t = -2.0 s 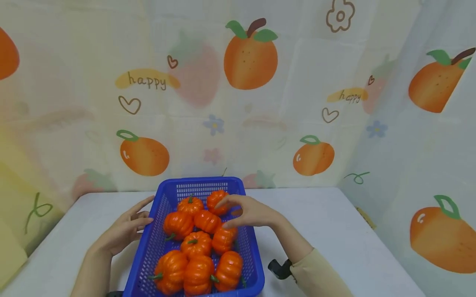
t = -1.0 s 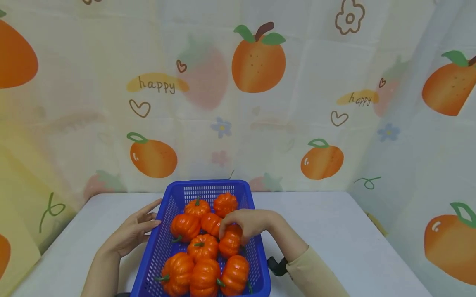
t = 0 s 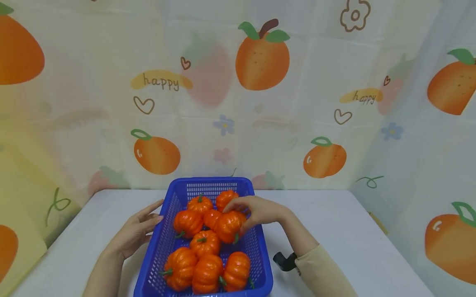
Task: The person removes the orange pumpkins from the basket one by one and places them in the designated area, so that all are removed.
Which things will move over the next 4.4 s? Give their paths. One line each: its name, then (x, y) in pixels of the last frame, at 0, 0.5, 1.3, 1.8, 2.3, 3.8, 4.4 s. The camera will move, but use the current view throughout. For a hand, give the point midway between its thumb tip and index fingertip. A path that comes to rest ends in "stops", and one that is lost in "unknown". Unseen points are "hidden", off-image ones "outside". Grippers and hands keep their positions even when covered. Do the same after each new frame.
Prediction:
small orange pumpkin: (231, 227) (235, 211) (275, 185) (280, 190) (279, 196) stops
left hand: (159, 208) (155, 215) (153, 222) stops
right hand: (227, 222) (233, 199) (274, 181) (278, 189) (277, 195) (280, 174) (239, 185)

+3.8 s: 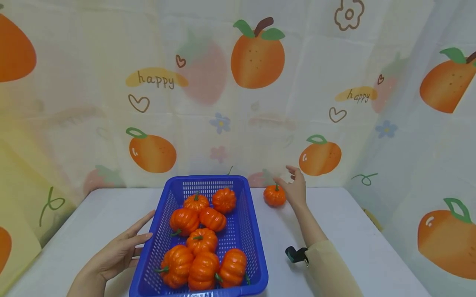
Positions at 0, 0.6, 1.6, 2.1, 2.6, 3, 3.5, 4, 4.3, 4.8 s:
small orange pumpkin: (213, 219) (213, 219) (211, 218) (215, 219) (219, 217) (220, 208) (235, 187) (257, 179) (275, 174) (298, 178)
right hand: (276, 172) (235, 183) (205, 221) (211, 220) (213, 216) (214, 208) (230, 185) (253, 176) (271, 172) (295, 176)

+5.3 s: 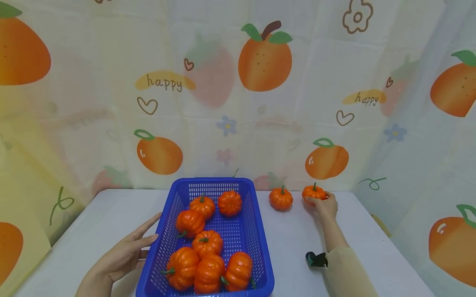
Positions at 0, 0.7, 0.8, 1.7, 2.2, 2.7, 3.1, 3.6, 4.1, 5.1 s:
small orange pumpkin: (239, 271) (239, 271) (239, 271) (239, 271) (239, 271) (239, 271) (239, 271) (239, 271) (238, 272) (236, 256)
right hand: (312, 195) (306, 198) (306, 198) (315, 192) (297, 173) (261, 184) (231, 216) (227, 256) (235, 272) (235, 246)

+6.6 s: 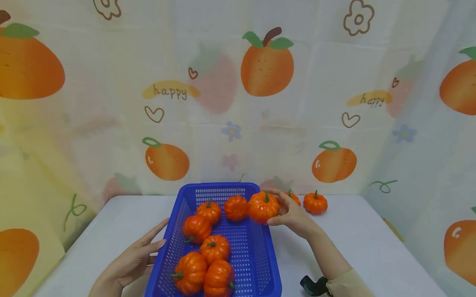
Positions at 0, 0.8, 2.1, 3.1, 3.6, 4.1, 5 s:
small orange pumpkin: (263, 208) (294, 194) (345, 198) (343, 202) stops
right hand: (260, 205) (290, 190) (207, 235) unknown

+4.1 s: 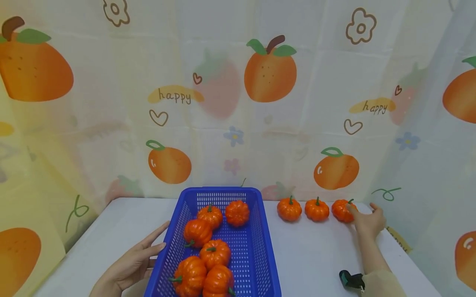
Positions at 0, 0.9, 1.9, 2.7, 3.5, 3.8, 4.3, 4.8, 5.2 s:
small orange pumpkin: (218, 282) (218, 282) (218, 282) (218, 282) (220, 282) (221, 283) (225, 270) (236, 241) (247, 225)

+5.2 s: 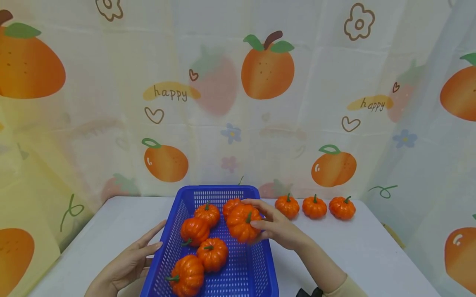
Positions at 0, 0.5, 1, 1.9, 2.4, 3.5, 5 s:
small orange pumpkin: (245, 224) (265, 208) (284, 207) (290, 232) (294, 234) stops
right hand: (242, 212) (261, 206) (278, 205) (288, 227) (291, 231) (296, 219) (222, 224)

